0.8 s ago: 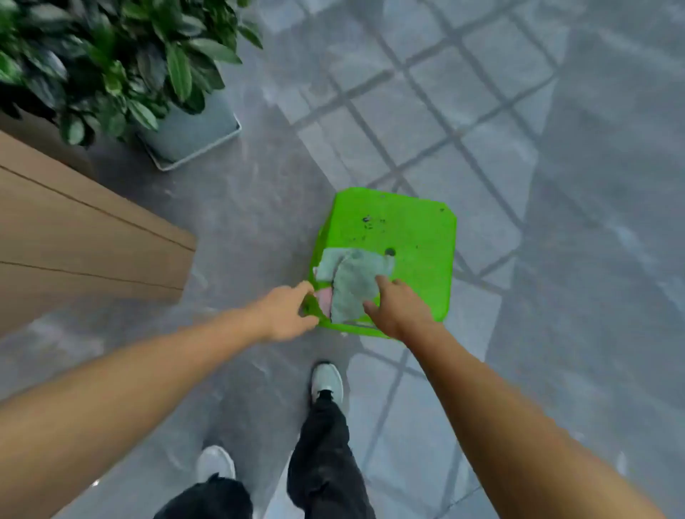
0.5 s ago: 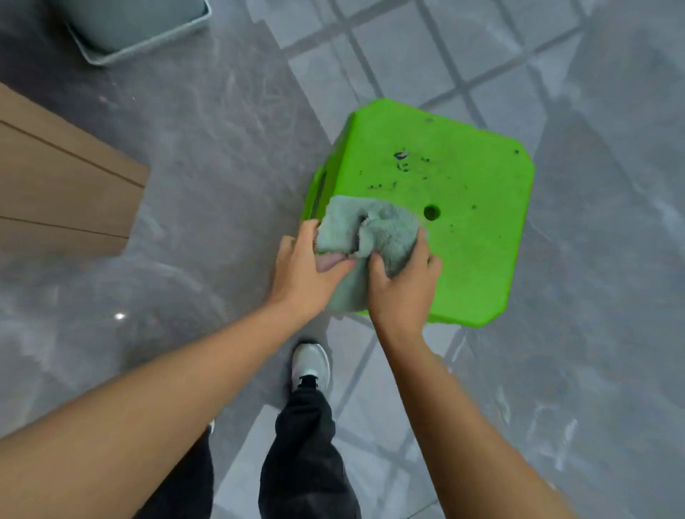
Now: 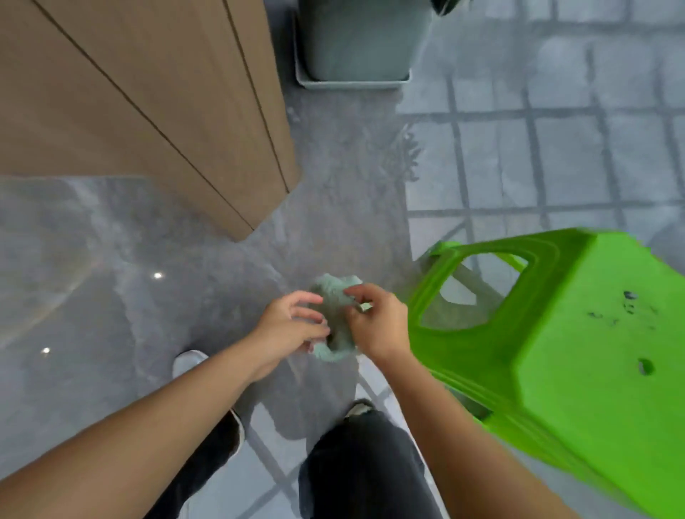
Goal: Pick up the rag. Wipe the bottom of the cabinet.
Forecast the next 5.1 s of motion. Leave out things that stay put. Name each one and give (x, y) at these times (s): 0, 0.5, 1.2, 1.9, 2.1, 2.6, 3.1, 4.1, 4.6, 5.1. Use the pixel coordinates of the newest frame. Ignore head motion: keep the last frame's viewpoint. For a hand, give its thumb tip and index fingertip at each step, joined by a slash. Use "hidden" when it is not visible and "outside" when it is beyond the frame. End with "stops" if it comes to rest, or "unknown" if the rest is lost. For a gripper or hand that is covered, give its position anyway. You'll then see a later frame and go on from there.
green and pink rag: (335, 316) (281, 240) (286, 215) (266, 233) (304, 187) (228, 257) (211, 254) (195, 236) (205, 255) (186, 230)
left hand: (330, 329)/(326, 302) (254, 297)/(221, 283) (234, 276)/(204, 270) (233, 275)/(203, 271) (232, 275)/(202, 272) (234, 275)/(201, 270) (233, 276)/(207, 270) (175, 256)/(153, 248) stops
right hand: (351, 309)/(346, 292) (296, 244)/(304, 223) (273, 228)/(295, 202) (254, 257)/(277, 219) (280, 217)/(316, 180) (231, 277)/(219, 267) (230, 256)/(225, 249) (145, 210)/(145, 184) (206, 274)/(203, 236) (171, 229)/(167, 200)

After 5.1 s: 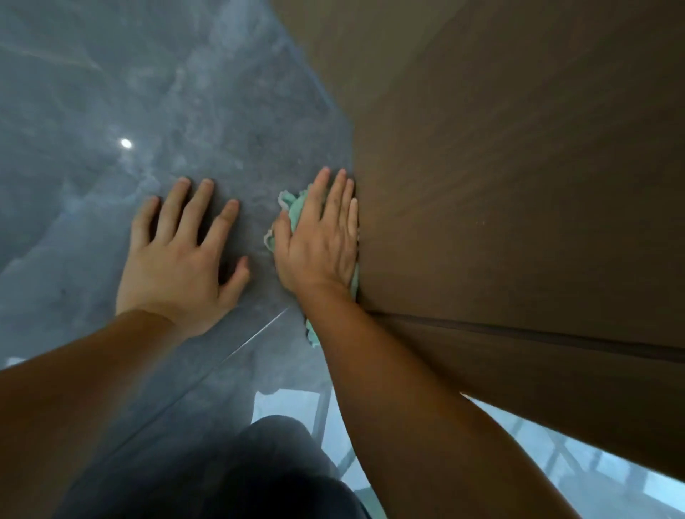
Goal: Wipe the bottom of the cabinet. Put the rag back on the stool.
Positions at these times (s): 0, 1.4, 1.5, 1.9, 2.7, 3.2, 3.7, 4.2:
green and pink rag: (303, 241) outside outside (328, 147) (368, 407) outside hidden hidden
left hand: (242, 258)/(225, 200) (237, 264)/(225, 213) (241, 266)/(227, 214) (238, 264)/(225, 216) (288, 366)/(262, 324) outside unknown
right hand: (286, 215)/(331, 175) (172, 1)/outside outside (259, 189)/(305, 151) (345, 447)/(348, 409) outside unknown

